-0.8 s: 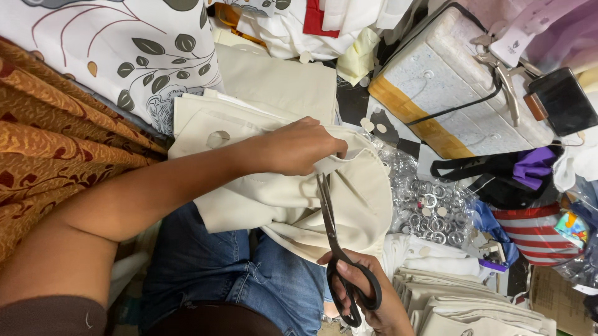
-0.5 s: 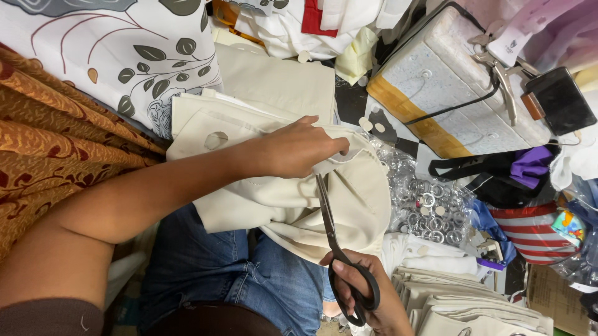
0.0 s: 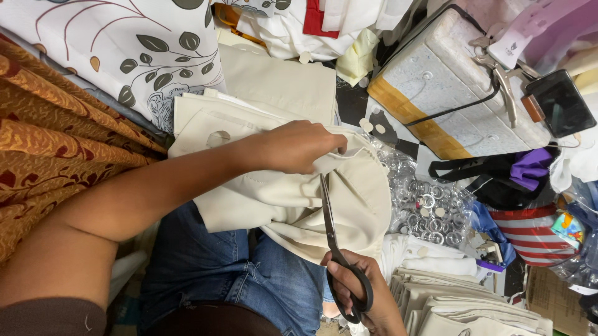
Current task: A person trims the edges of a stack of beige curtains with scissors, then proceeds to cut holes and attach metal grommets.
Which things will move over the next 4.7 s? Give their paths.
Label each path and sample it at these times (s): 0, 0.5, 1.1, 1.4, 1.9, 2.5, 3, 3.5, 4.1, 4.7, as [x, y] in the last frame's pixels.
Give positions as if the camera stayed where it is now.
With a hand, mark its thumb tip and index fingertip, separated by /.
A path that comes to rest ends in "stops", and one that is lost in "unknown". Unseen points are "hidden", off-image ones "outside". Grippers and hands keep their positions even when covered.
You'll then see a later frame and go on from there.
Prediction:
black-handled scissors: [333, 245] [328, 246] [320, 242] [321, 241] [320, 241] [321, 235] [322, 238] [328, 230] [311, 230] [321, 234]
left hand: [308, 163]/[337, 152] [326, 158]/[324, 157] [325, 161]/[326, 157] [324, 158]/[326, 154] [321, 160]/[322, 156] [319, 162]/[322, 156] [319, 160]/[322, 155] [317, 163]/[323, 158] [328, 146]/[307, 145] [331, 148]/[309, 148]
right hand: [327, 264]/[320, 269] [322, 267]/[308, 255] [312, 261]/[300, 248] [315, 260]/[302, 246] [315, 258]/[301, 246] [316, 251]/[303, 241] [317, 255]/[302, 245] [323, 249]/[312, 236] [300, 246]/[293, 232] [310, 250]/[306, 232]

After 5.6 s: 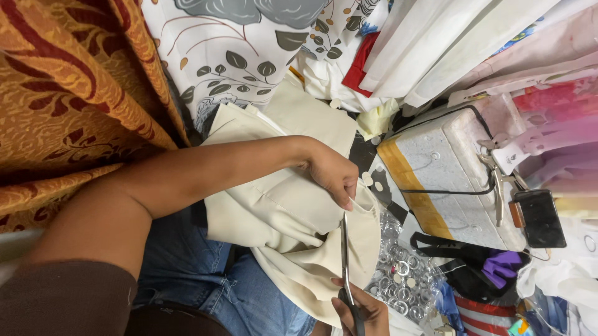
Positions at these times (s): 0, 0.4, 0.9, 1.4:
black-handled scissors: [346, 280] [357, 284] [370, 284] [382, 283]
left hand: [349, 211]/[330, 193] [347, 217]/[330, 199] [353, 224]/[336, 198] [354, 228]/[333, 215]
right hand: [332, 299]/[330, 283] [344, 310]/[346, 286] [360, 312]/[360, 287] [377, 313]/[382, 286]

